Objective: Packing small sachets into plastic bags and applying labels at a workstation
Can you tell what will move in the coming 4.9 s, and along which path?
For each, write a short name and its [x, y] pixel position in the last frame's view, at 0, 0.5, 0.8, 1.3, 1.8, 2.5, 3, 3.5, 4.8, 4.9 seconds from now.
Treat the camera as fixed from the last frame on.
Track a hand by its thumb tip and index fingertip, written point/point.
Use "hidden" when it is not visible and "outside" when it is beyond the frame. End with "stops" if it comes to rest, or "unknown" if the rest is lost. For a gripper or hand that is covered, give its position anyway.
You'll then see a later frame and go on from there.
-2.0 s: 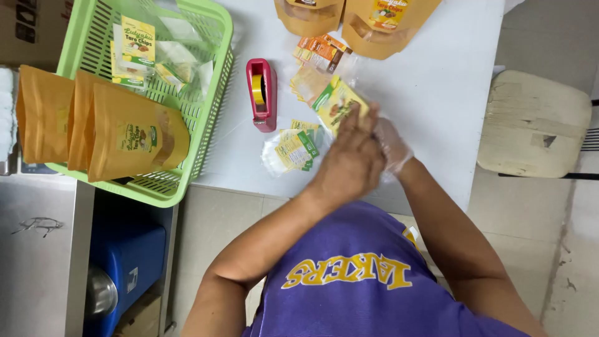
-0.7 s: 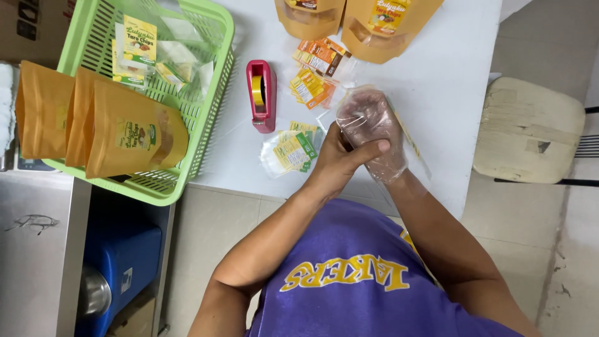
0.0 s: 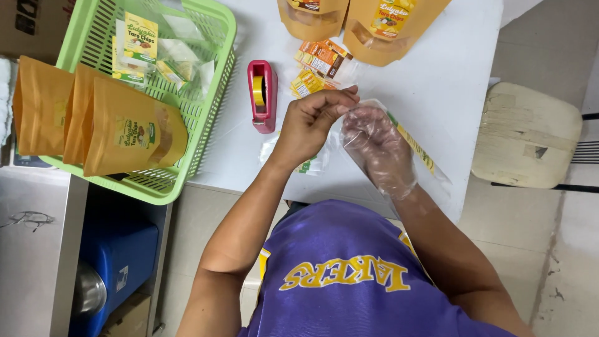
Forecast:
clear plastic bag with yellow-green label: [391, 152] [380, 164] [395, 160] [386, 172] [400, 165] [409, 171] [408, 176] [404, 174] [405, 187] [410, 192]
left hand: [348, 108]/[355, 104] [354, 107]/[360, 98] [356, 125]/[361, 121] [353, 119]/[359, 113] [348, 122]/[370, 116] [250, 119]/[246, 117] [256, 122]/[257, 122] [257, 131]/[257, 134] [317, 140]/[318, 146] [327, 147]/[324, 154]
right hand: [350, 130]/[352, 116] [367, 148]/[355, 122] [378, 137]/[372, 133] [355, 149]/[352, 140] [356, 139]/[354, 134] [367, 141]/[364, 137] [365, 140]/[359, 140] [352, 138]/[349, 138] [365, 164]/[382, 163] [383, 156]/[392, 158]

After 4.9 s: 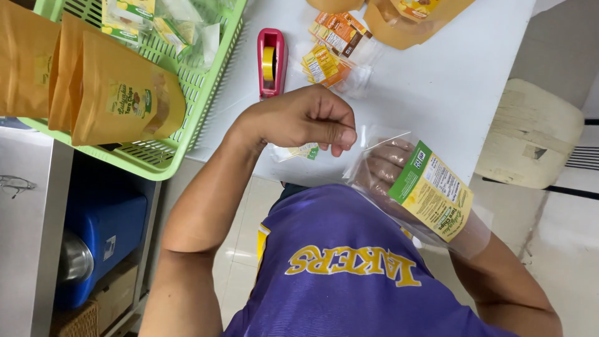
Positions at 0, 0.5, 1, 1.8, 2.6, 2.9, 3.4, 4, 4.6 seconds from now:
clear plastic bag with yellow-green label: [423, 190] [431, 197] [421, 192] [418, 163] [185, 27] [181, 81] stops
clear plastic bag with yellow-green label: [299, 151] [299, 151] [299, 151] [299, 151] [299, 151] [299, 151] [295, 138] [290, 130] [360, 154]
left hand: [354, 143]/[349, 148] [368, 162]/[356, 168] [364, 170]/[349, 175] [388, 147]/[385, 124] [145, 68]/[176, 68] [263, 103]/[266, 107] [294, 152]/[274, 137] [293, 133]/[296, 129] [356, 153]/[360, 149]
right hand: [414, 158]/[419, 158] [409, 158]/[418, 161] [379, 153]/[386, 157] [376, 147]/[379, 149] [387, 169]/[378, 160] [375, 169]/[370, 164] [371, 169]/[367, 165] [364, 158]/[361, 143] [378, 153]/[378, 155]

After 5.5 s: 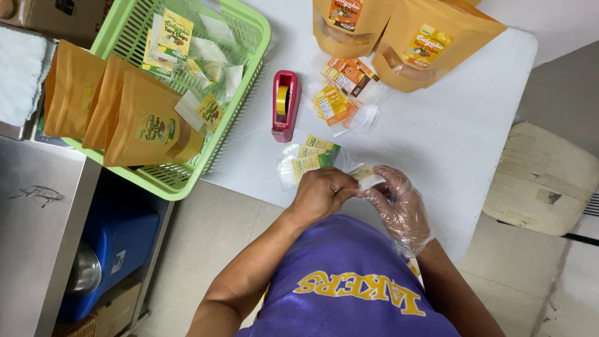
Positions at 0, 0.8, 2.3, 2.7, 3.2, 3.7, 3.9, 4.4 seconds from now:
clear plastic bag with yellow-green label: [363, 178] [357, 174] [359, 161] [353, 153] [378, 125] [375, 124] [376, 130] [371, 137]
left hand: [362, 190]/[357, 190] [365, 194]/[358, 191] [364, 183]/[358, 177] [367, 177]/[361, 177] [393, 202]/[378, 156] [391, 194]/[380, 157] [381, 179]/[377, 157] [332, 142]/[329, 149]
right hand: [370, 191]/[377, 171] [370, 189]/[371, 167] [369, 178]/[372, 159] [377, 182]/[378, 156] [384, 160]/[383, 163] [382, 149]/[384, 156] [376, 154]/[374, 160] [396, 144]/[401, 149]

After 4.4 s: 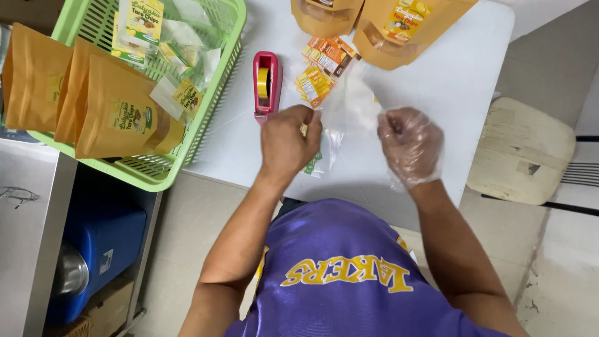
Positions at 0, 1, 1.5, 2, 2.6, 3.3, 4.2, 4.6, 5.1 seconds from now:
clear plastic bag with yellow-green label: [354, 105] [357, 111] [371, 130] [371, 144] [382, 157] [393, 162] [394, 167] [382, 164] [375, 164]
left hand: [316, 117]/[314, 124] [379, 153]/[371, 152] [377, 168]/[334, 109] [390, 146]/[358, 124] [344, 121]/[348, 120] [349, 133]/[354, 129] [343, 130]/[359, 123] [269, 108]/[267, 103] [261, 116]/[264, 116]
right hand: [381, 116]/[386, 120] [350, 104]/[343, 90] [380, 83]/[367, 84] [332, 112]/[339, 107] [362, 129]/[350, 123] [371, 130]/[358, 125] [349, 147]/[349, 138] [344, 145]/[339, 138] [347, 143]/[343, 142]

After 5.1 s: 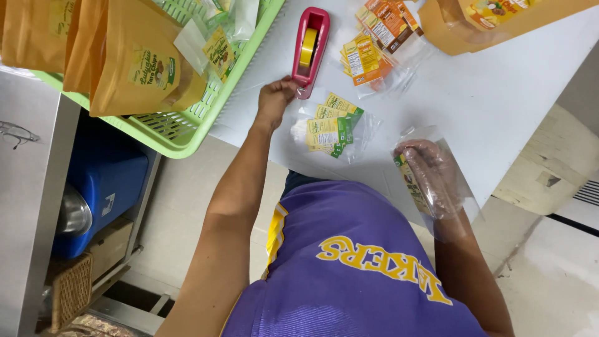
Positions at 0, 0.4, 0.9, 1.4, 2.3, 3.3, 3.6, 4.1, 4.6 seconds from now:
clear plastic bag with yellow-green label: [431, 178] [419, 174] [415, 175] [452, 198] [537, 275] [330, 109] outside hidden hidden
clear plastic bag with yellow-green label: [324, 132] [324, 132] [324, 132] [324, 132] [324, 132] [324, 132] [324, 132] [324, 132] [336, 124]
left hand: [296, 86]/[299, 86] [299, 91]/[298, 88] [299, 98]/[301, 98] [319, 101]/[319, 99] [435, 203]/[416, 202] [267, 81]/[267, 61] [191, 12]/[203, 18] [310, 137]/[285, 123] [324, 136]/[328, 132]
right hand: [402, 147]/[397, 145] [392, 146]/[387, 141] [392, 146]/[384, 142] [400, 174]/[396, 166] [485, 213]/[476, 211] [412, 172]/[405, 167] [423, 173]/[419, 164] [407, 176]/[406, 170] [383, 168]/[393, 148]

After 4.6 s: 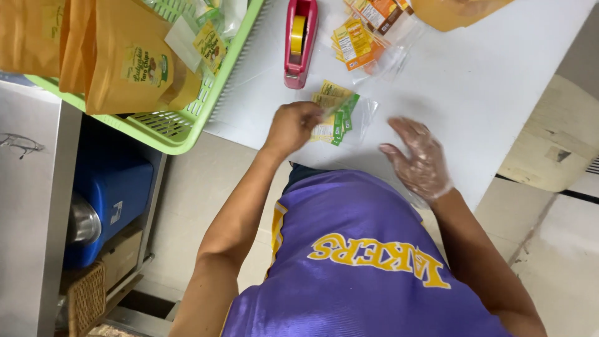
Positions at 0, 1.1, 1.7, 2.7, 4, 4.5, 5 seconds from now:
clear plastic bag with yellow-green label: [332, 106] [419, 76] [426, 76] [405, 85] [468, 159] [465, 163] [468, 168]
left hand: [320, 118]/[324, 113] [414, 130]/[412, 127] [368, 98]/[361, 111] [433, 149]/[418, 156] [430, 93]/[440, 94] [431, 96]/[437, 96] [428, 105]/[441, 95]
right hand: [381, 141]/[389, 119] [415, 123]/[409, 107] [458, 93]/[461, 104] [403, 69]/[415, 39] [438, 99]/[434, 91] [407, 123]/[403, 105] [437, 131]/[427, 117]

